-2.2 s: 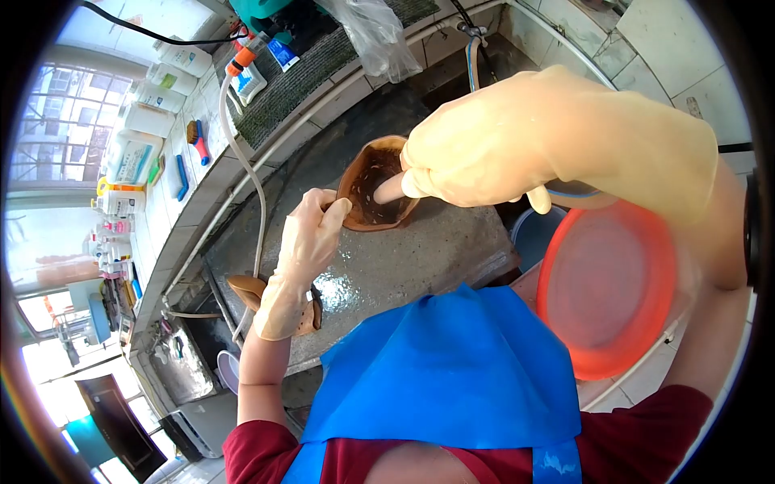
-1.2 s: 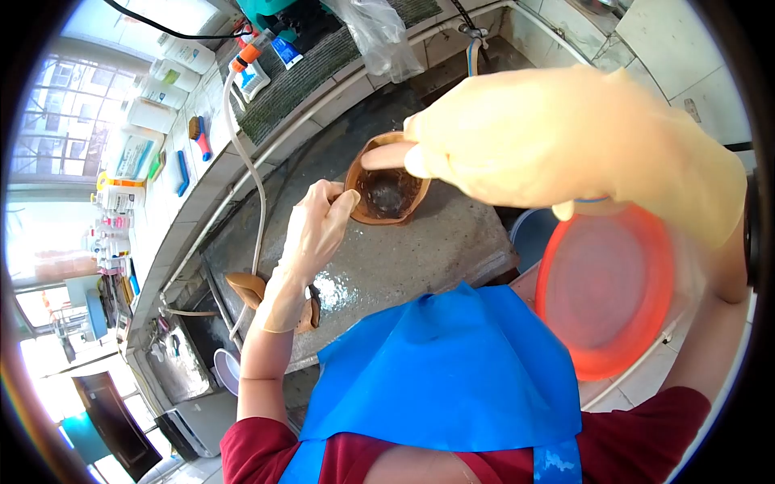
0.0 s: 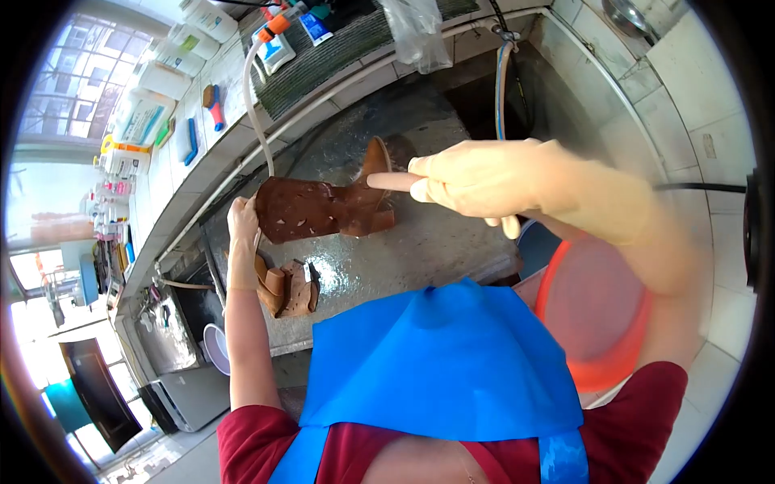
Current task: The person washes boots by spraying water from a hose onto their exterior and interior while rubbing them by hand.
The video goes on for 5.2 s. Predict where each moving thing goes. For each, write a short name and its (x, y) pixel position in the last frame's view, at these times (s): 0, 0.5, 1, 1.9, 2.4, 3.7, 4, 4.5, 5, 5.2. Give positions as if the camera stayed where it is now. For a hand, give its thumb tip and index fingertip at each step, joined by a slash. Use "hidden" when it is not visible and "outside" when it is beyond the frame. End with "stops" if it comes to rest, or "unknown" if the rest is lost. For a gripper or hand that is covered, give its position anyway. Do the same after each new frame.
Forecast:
brown cutout leather boot: (325, 206) (320, 207) (316, 200) (309, 173) (318, 129) (218, 231) (173, 274) (158, 325) (165, 344) (167, 342)
pink water hose with blue stripe: (396, 181) (385, 173) (380, 165) (352, 146) (428, 135) (344, 216) (337, 228) (217, 322) (225, 351) (227, 350)
left hand: (252, 196)/(252, 206) (380, 196)/(340, 167) (338, 184)/(309, 154) (327, 163)/(295, 107) (342, 117)/(288, 57) (186, 257)/(141, 212) (137, 294)/(100, 269) (134, 334)/(108, 329) (141, 355)/(122, 353) (142, 349)/(122, 346)
right hand: (427, 197)/(443, 200) (402, 184)/(413, 171) (398, 173)/(410, 165) (376, 161)/(373, 145) (461, 159)/(440, 135) (355, 235)/(364, 208) (346, 250)/(357, 221) (227, 339)/(236, 313) (231, 356)/(230, 338) (232, 356)/(233, 338)

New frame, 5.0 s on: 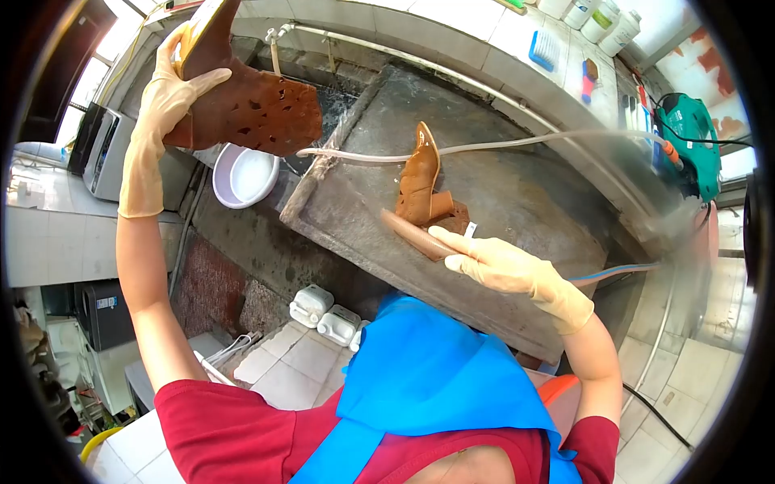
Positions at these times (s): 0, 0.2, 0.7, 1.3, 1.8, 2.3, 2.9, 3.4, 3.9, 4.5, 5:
brown cutout leather boot: (240, 99) (248, 101) (319, 121) (317, 98) (357, 169) stops
brown cutout leather boot with white tag: (426, 200) (426, 200) (426, 200) (426, 200) (426, 200) (423, 196) (624, 221) (593, 236) stops
pink water hose with blue stripe: (414, 236) (412, 236) (461, 149) (489, 161) (537, 250) (579, 306) (623, 327) (626, 319) (604, 288) (622, 286) (634, 276)
left hand: (224, 71)/(188, 33) (240, 66)/(205, 24) (330, 82)/(305, 35) (294, 72)/(272, 70) (340, 206)/(303, 189) (460, 253)/(454, 233) (655, 156)/(647, 155) (573, 193)/(567, 197) (496, 202)/(492, 185) (520, 228)/(518, 211) (537, 237)/(521, 225)
right hand: (450, 262)/(436, 230) (447, 262)/(434, 232) (484, 178)/(480, 161) (503, 189)/(501, 175) (541, 279)/(545, 260) (576, 329)/(581, 316) (618, 348)/(616, 333) (625, 342)/(618, 326) (610, 305)/(599, 289) (622, 301)/(618, 293) (636, 289)/(630, 285)

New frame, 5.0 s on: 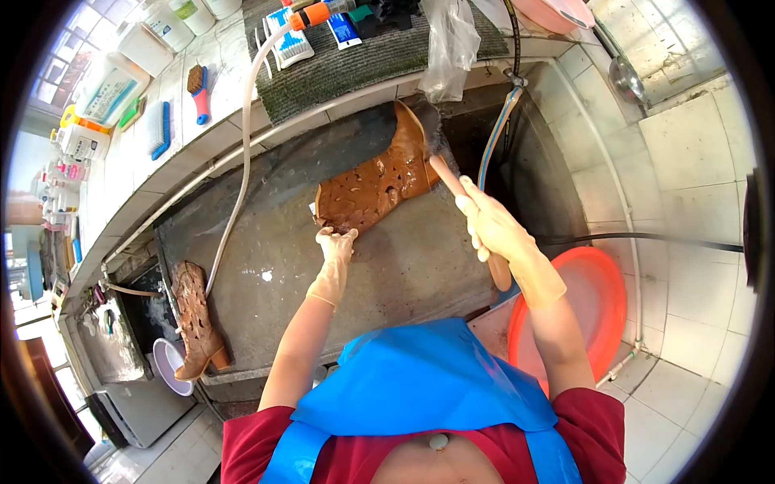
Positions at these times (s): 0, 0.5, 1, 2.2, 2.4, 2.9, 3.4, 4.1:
brown cutout leather boot with white tag: (379, 181) (379, 181) (383, 183) (450, 145) (466, 151) (481, 145) (472, 143) (469, 148)
pink water hose with blue stripe: (449, 179) (467, 208) (452, 231) (528, 198) (557, 194) (554, 186) (489, 186) (511, 183)
left hand: (349, 225)/(332, 226) (351, 229)/(341, 231) (367, 236)/(356, 237) (472, 101)/(456, 84) (490, 115)/(478, 101) (477, 124)/(484, 96) (494, 102)/(476, 97) (490, 96)/(471, 94)
right hand: (459, 199)/(464, 186) (476, 233)/(478, 215) (465, 255)/(461, 239) (542, 231)/(522, 202) (568, 222)/(543, 198) (573, 204)/(515, 225) (492, 234)/(484, 219) (503, 241)/(490, 214)

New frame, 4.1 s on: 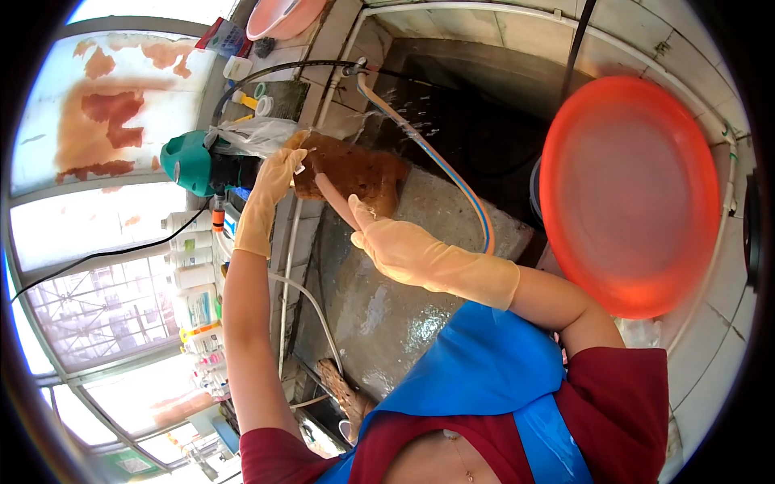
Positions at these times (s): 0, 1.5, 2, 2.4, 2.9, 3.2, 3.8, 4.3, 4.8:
brown cutout leather boot with white tag: (352, 173) (344, 175) (325, 187) (331, 220) (336, 210) (330, 215) (351, 233) (367, 234) (345, 216)
pink water hose with blue stripe: (338, 201) (392, 225) (394, 229) (373, 247) (349, 236) (302, 253) (350, 284) (370, 268) (273, 248)
left hand: (302, 151)/(302, 158) (308, 181)/(306, 165) (280, 212)/(285, 213) (284, 236)/(286, 237) (287, 220)/(295, 205) (296, 224)/(291, 197) (317, 244)/(317, 228) (335, 244)/(332, 228) (297, 235)/(292, 228)
right hand: (361, 246)/(363, 225) (410, 226)/(414, 239) (423, 242)/(418, 238) (395, 250)/(393, 265) (377, 248)/(366, 234) (328, 263)/(322, 231) (373, 291)/(374, 268) (397, 284)/(388, 247) (277, 245)/(276, 220)

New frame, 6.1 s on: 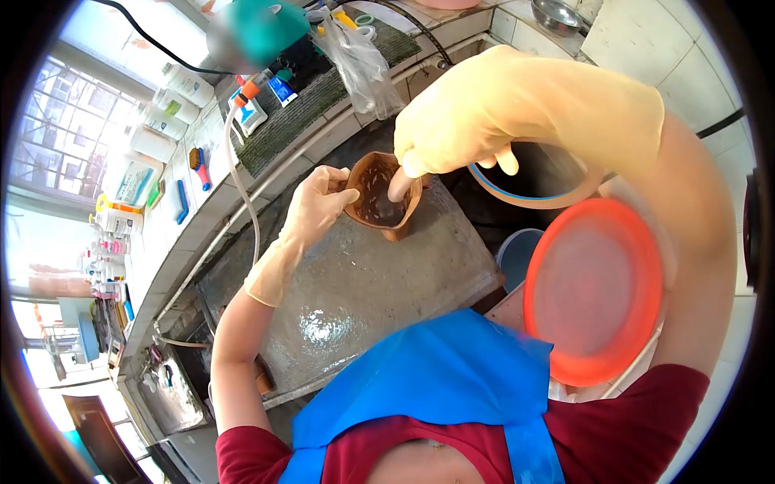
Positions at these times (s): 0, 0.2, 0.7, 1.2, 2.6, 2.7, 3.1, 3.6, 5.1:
brown cutout leather boot with white tag: (381, 194) (381, 192) (378, 198) (395, 203) (395, 207) (394, 207) (393, 207) (373, 188) (406, 186)
pink water hose with blue stripe: (401, 183) (399, 178) (387, 177) (552, 206) (520, 109) (517, 108) (510, 106) (454, 116) (516, 210)
left hand: (355, 190)/(347, 176) (354, 188)/(347, 174) (342, 183)/(344, 175) (363, 215)/(357, 197) (395, 234)/(384, 219) (394, 235)/(383, 219) (397, 234)/(386, 217) (325, 204)/(324, 192) (364, 197)/(357, 193)
right hand: (420, 176)/(445, 163) (410, 164)/(435, 162) (406, 167)/(433, 166) (445, 177)/(437, 178) (463, 221)/(436, 214) (462, 221)/(435, 213) (454, 222)/(428, 216) (416, 194)/(420, 200) (482, 164)/(484, 175)

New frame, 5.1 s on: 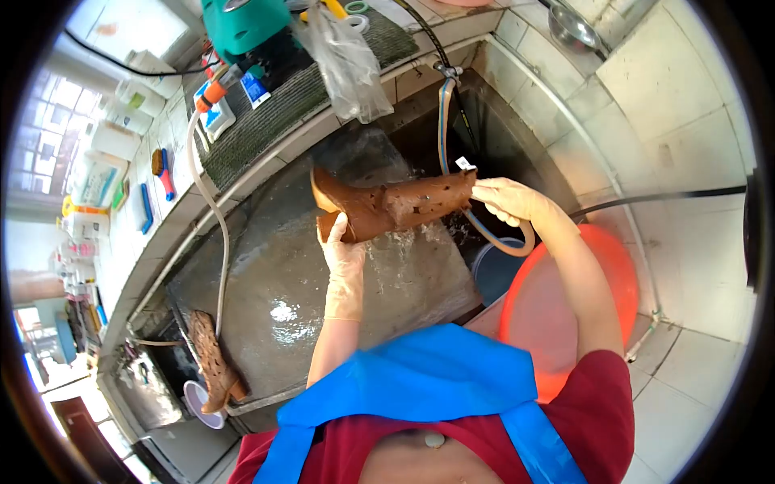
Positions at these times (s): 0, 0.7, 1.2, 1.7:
brown cutout leather boot with white tag: (387, 204) (403, 190) (379, 187) (334, 234)
pink water hose with blue stripe: (506, 246) (487, 200) (488, 190) (448, 222)
left hand: (342, 216)/(333, 207) (382, 200)/(332, 197) (313, 210)/(325, 198) (310, 250)/(324, 246)
right hand: (475, 192)/(475, 203) (481, 190)/(468, 193) (489, 184)/(471, 189) (335, 213)/(369, 214)

